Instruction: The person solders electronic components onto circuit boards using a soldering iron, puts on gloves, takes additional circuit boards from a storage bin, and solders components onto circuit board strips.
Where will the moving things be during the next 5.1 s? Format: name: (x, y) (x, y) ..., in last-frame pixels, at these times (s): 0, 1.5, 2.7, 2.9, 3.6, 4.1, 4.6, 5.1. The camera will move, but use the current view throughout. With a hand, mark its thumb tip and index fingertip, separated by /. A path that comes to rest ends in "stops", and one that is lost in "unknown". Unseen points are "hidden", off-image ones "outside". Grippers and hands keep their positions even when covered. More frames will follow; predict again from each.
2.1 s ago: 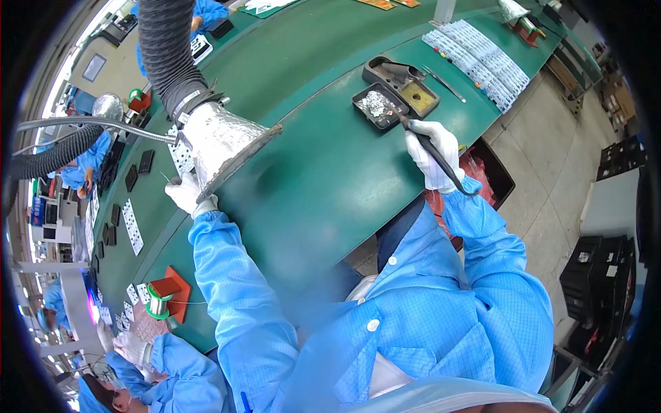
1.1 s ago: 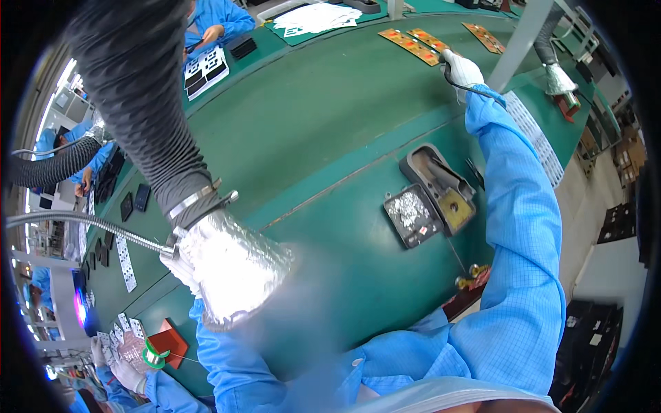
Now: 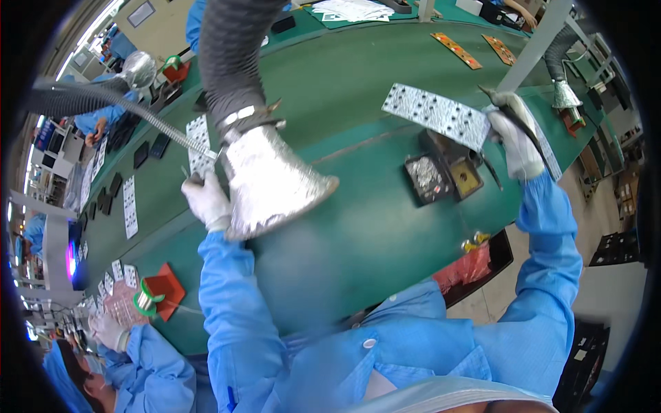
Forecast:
soldering iron: (510, 116) (415, 214) (413, 210) (413, 209) (415, 245) (407, 242) (406, 230) (457, 201)
solder wire: (186, 174) hidden (284, 242) (284, 241) (349, 251) (351, 249) (353, 246) (317, 262)
white and orange circuit board strip: (436, 115) (322, 244) stops
left hand: (209, 170)/(198, 178) (283, 253)/(276, 253) (274, 251)/(272, 246) (275, 250)/(272, 245) (340, 258)/(340, 253) (345, 256)/(341, 253) (347, 253)/(343, 249) (312, 266)/(307, 263)
right hand: (493, 114)/(493, 102) (405, 215)/(408, 200) (409, 213)/(411, 198) (410, 211)/(412, 196) (413, 250)/(413, 239) (404, 252)/(404, 239) (408, 244)/(401, 228) (458, 206)/(460, 195)

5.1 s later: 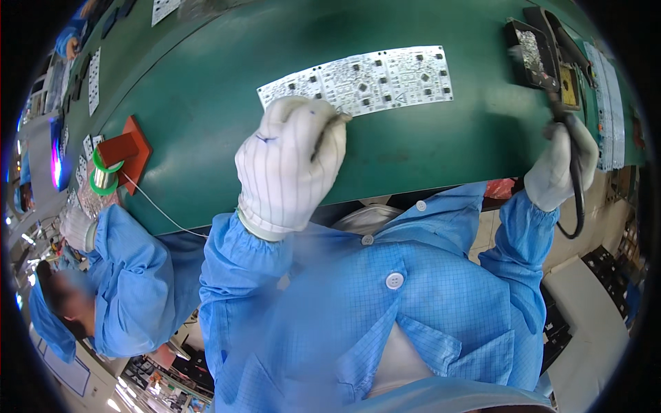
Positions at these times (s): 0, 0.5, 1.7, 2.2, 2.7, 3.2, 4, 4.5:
soldering iron: (562, 119) (494, 91) (483, 88) (428, 116) (416, 116) (422, 114) (431, 140) (407, 178)
solder wire: (346, 116) (281, 70) (305, 78) (309, 87) (286, 79) (285, 77) (310, 104) (339, 122)
white and orange circuit board strip: (356, 83) (354, 87) (390, 93) stops
left hand: (335, 121)/(329, 113) (267, 81)/(265, 78) (321, 119)/(286, 101) (299, 94)/(292, 90) (269, 88)/(263, 87) (271, 87)/(263, 87) (300, 107)/(293, 107) (328, 127)/(319, 117)
right hand: (562, 126)/(568, 114) (481, 88)/(486, 70) (480, 93)/(484, 73) (421, 118)/(425, 102) (410, 121)/(411, 102) (408, 120)/(407, 108) (421, 144)/(432, 125) (401, 172)/(402, 166)

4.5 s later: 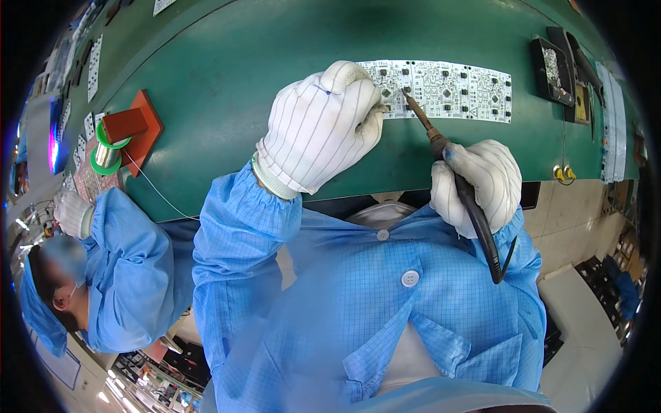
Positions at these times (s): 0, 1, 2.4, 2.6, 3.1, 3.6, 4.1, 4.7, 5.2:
soldering iron: (452, 165) (505, 149) (558, 112) (557, 111) (559, 113) (566, 114) stops
solder wire: (385, 105) (365, 91) (288, 37) (287, 35) (284, 37) (291, 32) (288, 32) (283, 32) (283, 30)
white and orange circuit board strip: (432, 90) (432, 90) (429, 81) (427, 80) (423, 79) (431, 79) (430, 79) (426, 77) (425, 74)
left hand: (372, 109)/(366, 97) (350, 93)/(346, 86) (315, 67)/(302, 71) (310, 68)/(301, 71) (308, 68)/(298, 73) (312, 64)/(305, 71) (314, 57)/(304, 68) (308, 56)/(301, 66) (308, 56)/(297, 66)
right hand: (443, 160)/(451, 153) (499, 151)/(511, 137) (538, 103)/(551, 92) (536, 103)/(546, 89) (537, 105)/(550, 91) (546, 109)/(558, 94) stops

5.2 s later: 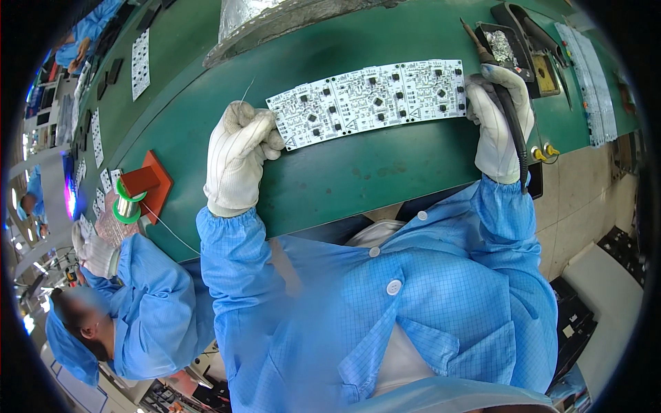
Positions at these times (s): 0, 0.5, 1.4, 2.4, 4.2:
soldering iron: (497, 85) (498, 86) (484, 87) (481, 82) (502, 105)
solder wire: (245, 96) (242, 95) (240, 96) (245, 94) (140, 95)
white and orange circuit board strip: (366, 98) (363, 97) (358, 101) (365, 101) (193, 37)
left hand: (265, 113)/(263, 120) (261, 117)/(258, 118) (247, 117)/(255, 117) (269, 114)/(259, 117) (177, 84)/(166, 85)
right hand: (476, 88)/(484, 68) (476, 90)/(485, 70) (463, 98)/(468, 66) (459, 97)/(469, 68) (489, 96)/(494, 82)

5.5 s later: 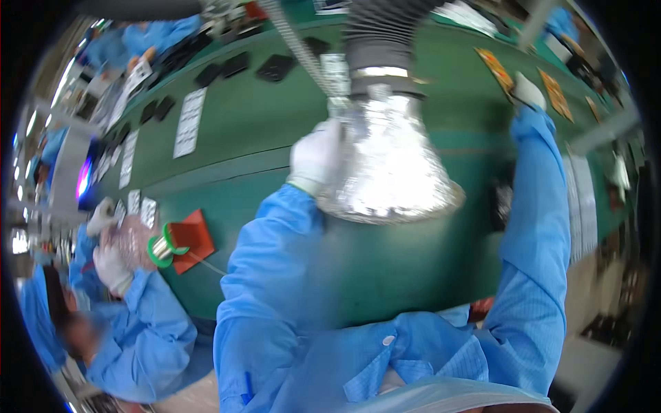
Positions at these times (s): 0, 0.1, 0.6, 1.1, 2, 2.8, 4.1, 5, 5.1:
soldering iron: (515, 95) (513, 96) (540, 79) (587, 252) (497, 235) (499, 238) (500, 261) (488, 290) (486, 289)
solder wire: hidden hidden hidden hidden (407, 267) (408, 261) (354, 224) stops
white and orange circuit board strip: (496, 71) (499, 72) (520, 73) (520, 236) (388, 255) (393, 254) (398, 255) stops
left hand: (338, 139)/(332, 134) (348, 138)/(339, 137) (351, 131)/(342, 131) (336, 154)/(323, 148) (399, 270)/(396, 266) (398, 262)/(399, 258) (346, 233)/(339, 232) (351, 233)/(346, 227) (349, 232)/(344, 228)
right hand: (511, 84)/(515, 80) (512, 83)/(515, 84) (529, 60)/(533, 54) (579, 236)/(581, 225) (488, 235)/(499, 223) (491, 238)/(499, 230) (495, 262)/(503, 254) (479, 293)/(488, 286) (479, 292)/(488, 284)

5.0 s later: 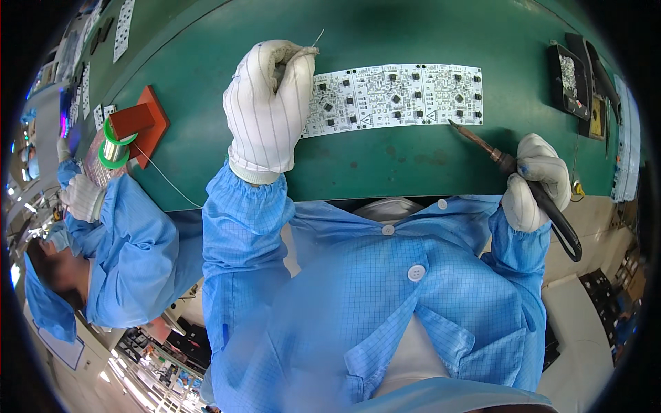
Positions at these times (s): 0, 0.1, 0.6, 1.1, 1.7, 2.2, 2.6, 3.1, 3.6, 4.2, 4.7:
soldering iron: (522, 176) (520, 174) (518, 165) (520, 166) (520, 166) (525, 167) (512, 140) (481, 128) (499, 126) (543, 135) (572, 139)
solder wire: (315, 43) (310, 42) (270, 80) (308, 87) (358, 99) (370, 104) (369, 99) (361, 96) (352, 81) (316, 66) (285, 44)
white and orange circuit board strip: (393, 96) (390, 96) (379, 99) (439, 100) (445, 102) (445, 102) (445, 102) (445, 102) (445, 102) (443, 97) (449, 89)
left hand: (304, 57)/(296, 51) (301, 56)/(292, 52) (281, 98)/(261, 98) (375, 128)/(341, 107) (342, 100)/(339, 95) (353, 106)/(351, 102) (350, 103)/(347, 96) (343, 101)/(338, 93) (337, 95)/(331, 91) (353, 99)/(329, 99) (316, 76)/(303, 72)
right hand: (507, 177)/(523, 170) (508, 174)/(523, 167) (507, 167)/(524, 162) (509, 167)/(524, 158) (514, 165)/(527, 159) (519, 168)/(532, 162) (500, 145)/(512, 126) (470, 132)/(480, 112) (490, 128)/(499, 110) (535, 109)/(539, 98) (559, 123)/(570, 109)

